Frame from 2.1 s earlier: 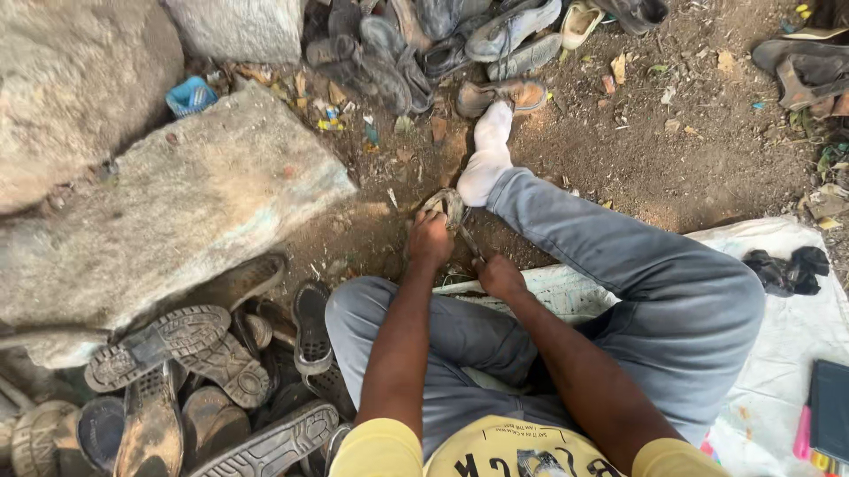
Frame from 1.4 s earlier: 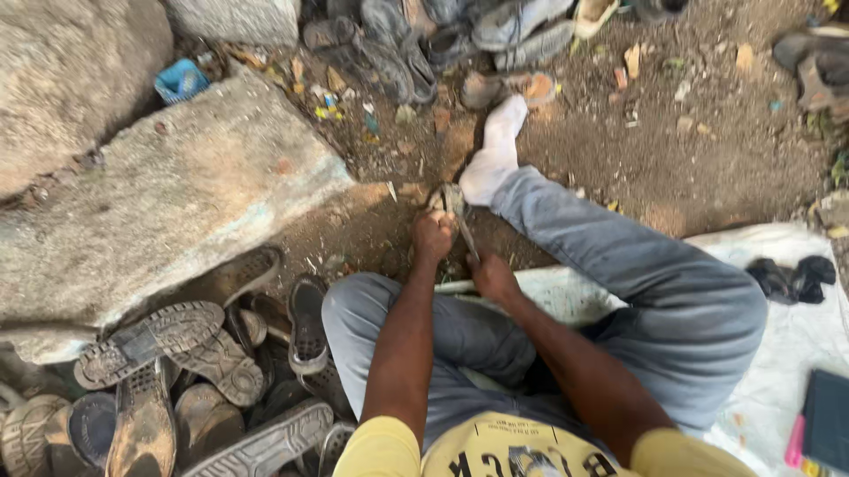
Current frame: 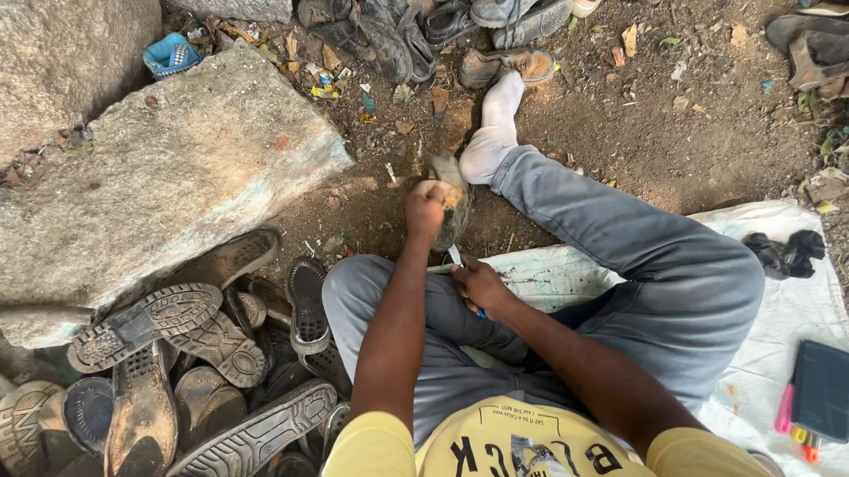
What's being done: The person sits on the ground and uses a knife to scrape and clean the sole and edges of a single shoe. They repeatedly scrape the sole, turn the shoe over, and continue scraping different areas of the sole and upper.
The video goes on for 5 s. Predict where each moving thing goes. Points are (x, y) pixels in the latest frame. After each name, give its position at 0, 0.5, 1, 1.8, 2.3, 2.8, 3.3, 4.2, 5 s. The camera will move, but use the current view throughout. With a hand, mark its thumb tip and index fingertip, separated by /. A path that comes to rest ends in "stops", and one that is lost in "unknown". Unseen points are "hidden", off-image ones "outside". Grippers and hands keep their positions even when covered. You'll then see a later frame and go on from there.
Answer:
knife: (458, 261) (469, 262) (479, 243) (480, 251) (474, 253) (461, 282) (458, 213) (496, 256) (483, 246)
olive-grey shoe sole: (451, 212) (463, 222) (464, 201) (465, 196) (471, 203) (469, 210) stops
olive-grey shoe upper: (447, 179) (453, 193) (450, 180) (450, 176) (449, 178) (424, 191) (419, 200) (419, 231) (415, 165)
left hand: (441, 185)/(443, 183) (466, 237)/(446, 208) (471, 225)/(460, 218) (473, 219)/(463, 207) (476, 215)/(465, 205) (451, 215)/(446, 212) (441, 233)/(440, 239) (447, 251)/(445, 254) (451, 188)/(431, 192)
right hand: (453, 269)/(451, 268) (465, 267)/(468, 254) (475, 244)/(478, 238) (478, 259)/(481, 257) (468, 259)/(473, 263) (460, 298)/(469, 290) (474, 235)/(479, 237) (518, 273)/(517, 262) (486, 259)/(494, 260)

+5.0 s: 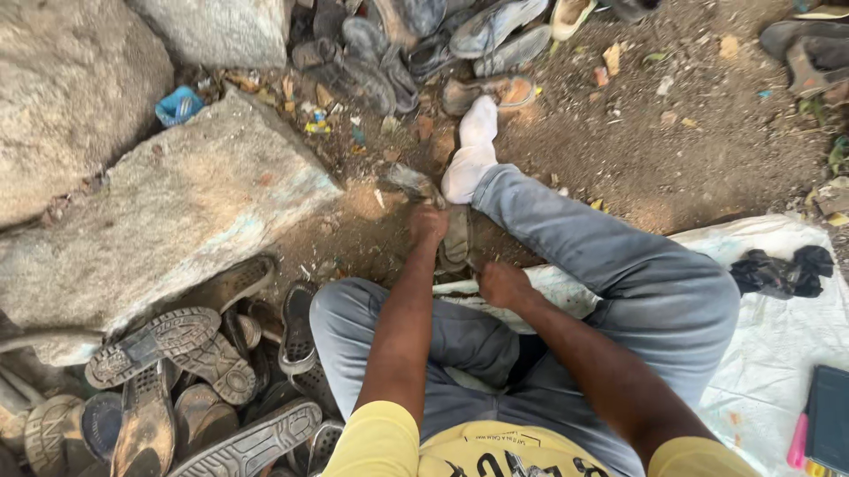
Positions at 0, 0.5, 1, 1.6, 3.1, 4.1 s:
knife: (476, 264) (471, 269) (478, 266) (483, 232) (467, 221) (491, 226)
olive-grey shoe sole: (455, 238) (458, 237) (460, 235) (346, 266) (114, 381) (114, 381)
olive-grey shoe upper: (414, 187) (391, 151) hidden hidden hidden hidden
brown shoe with orange patches: (488, 95) (488, 95) (488, 95) (488, 95) (412, 192) (434, 204)
left hand: (448, 208)/(431, 212) (546, 228)/(530, 227) (445, 232)/(437, 226) (349, 305)/(352, 292) (404, 211)/(400, 201) (416, 209)/(436, 199)
right hand: (478, 276)/(487, 278) (477, 281)/(485, 283) (483, 289)/(484, 282) (491, 256)/(493, 233) (492, 248)/(486, 230) (497, 240)/(505, 230)

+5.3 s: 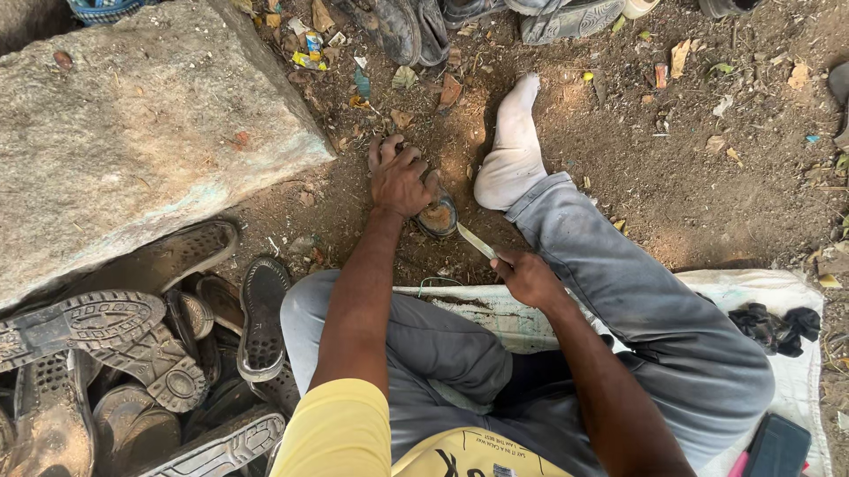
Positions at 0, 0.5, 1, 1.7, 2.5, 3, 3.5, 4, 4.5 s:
knife: (479, 244) (480, 244) (481, 245) (480, 243) (480, 240) (477, 241) (473, 245) (467, 249) (457, 241)
right hand: (492, 260)/(495, 245) (493, 260)/(496, 244) (494, 262)/(497, 248) (494, 258)/(496, 249) (492, 259)/(491, 251) (492, 258)/(491, 251) (481, 257)/(483, 249) (472, 266)/(475, 261) (460, 256)/(463, 249)

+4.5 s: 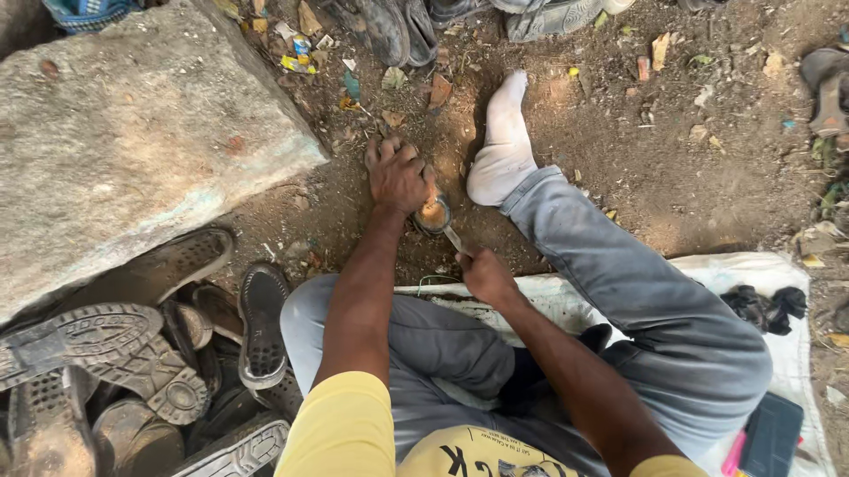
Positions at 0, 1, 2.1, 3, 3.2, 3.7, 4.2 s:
knife: (456, 242) (480, 234) (475, 220) (480, 225) (477, 221) (474, 219) (469, 221)
brown shoe with orange patches: (424, 203) (421, 210) (435, 207) (436, 185) (445, 194) stops
left hand: (430, 171)/(420, 173) (451, 225)/(429, 189) (450, 201)/(426, 189) (455, 200)/(441, 178) (461, 208)/(467, 179) (458, 196)/(462, 179) (456, 194)/(463, 177)
right hand: (460, 256)/(462, 249) (488, 246)/(487, 233) (482, 230)/(489, 226) (485, 238)/(488, 254) (488, 239)/(491, 252) (482, 240)/(485, 226) (476, 250)/(481, 239)

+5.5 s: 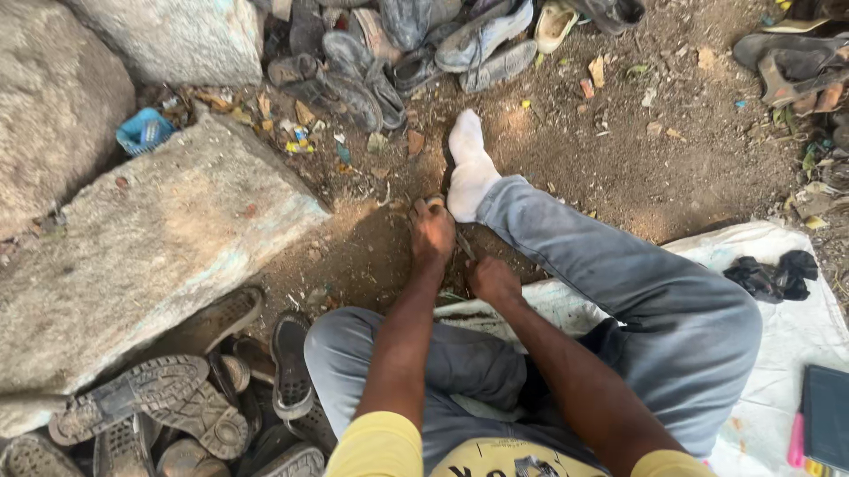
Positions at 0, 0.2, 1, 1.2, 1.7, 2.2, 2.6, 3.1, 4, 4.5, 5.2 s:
knife: (466, 246) (468, 246) (463, 246) (465, 257) (467, 254) (461, 262) (461, 265) (462, 274) (474, 267) (460, 266) (493, 287)
brown shoe with orange patches: (435, 219) (439, 234) (438, 241) (441, 241) (443, 235) (441, 242) (444, 236) (436, 229) (442, 232) (442, 233) (451, 237)
left hand: (449, 215)/(440, 214) (445, 214)/(438, 213) (442, 207)/(436, 209) (443, 205)/(436, 204) (445, 209)/(442, 212) (446, 203)/(444, 213) (458, 217)/(440, 203) (452, 242)/(440, 256) (453, 236)/(436, 242) (451, 231)/(433, 222) (451, 237)/(436, 225)
right hand: (471, 260)/(474, 245) (470, 261)/(475, 243) (473, 261)/(479, 261) (471, 276)/(481, 283) (475, 279)/(481, 285) (471, 288)/(482, 297) (467, 281)/(474, 280) (472, 284)/(475, 278) (489, 285)/(498, 290) (475, 294)/(483, 298) (501, 305)/(518, 303)

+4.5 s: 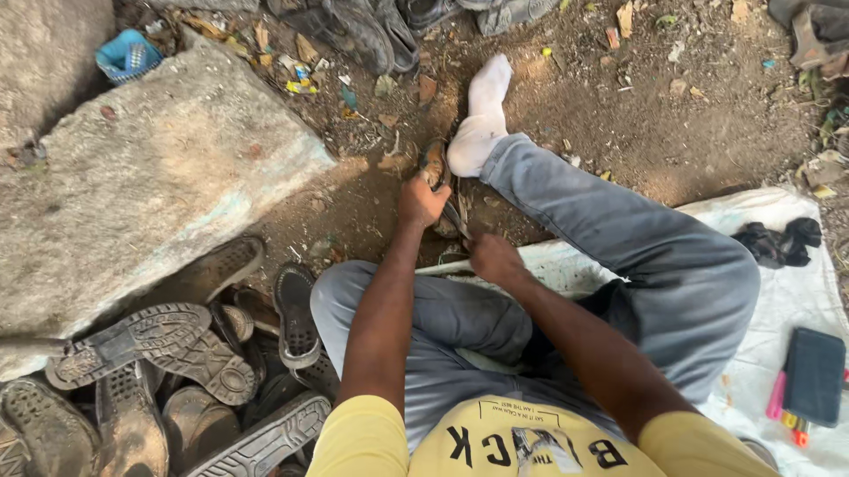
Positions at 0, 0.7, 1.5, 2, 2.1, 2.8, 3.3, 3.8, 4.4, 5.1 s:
knife: (458, 223) (489, 246) (480, 218) (464, 235) (464, 235) (463, 244) (453, 235) (471, 285) (509, 238) (490, 227)
left hand: (449, 188)/(431, 178) (449, 194)/(433, 183) (443, 191)/(429, 177) (442, 196)/(428, 180) (441, 195)/(428, 180) (440, 195)/(427, 176) (441, 195)/(430, 177) (455, 209)/(441, 180) (486, 223)/(486, 190) (481, 173)/(471, 178)
right hand: (472, 252)/(480, 256) (496, 263)/(513, 262) (493, 243)/(498, 228) (484, 271)/(487, 241) (474, 262)/(480, 240) (473, 275)/(478, 253) (466, 273)/(473, 252) (484, 307)/(484, 281) (512, 263)/(520, 244) (495, 245)/(502, 231)

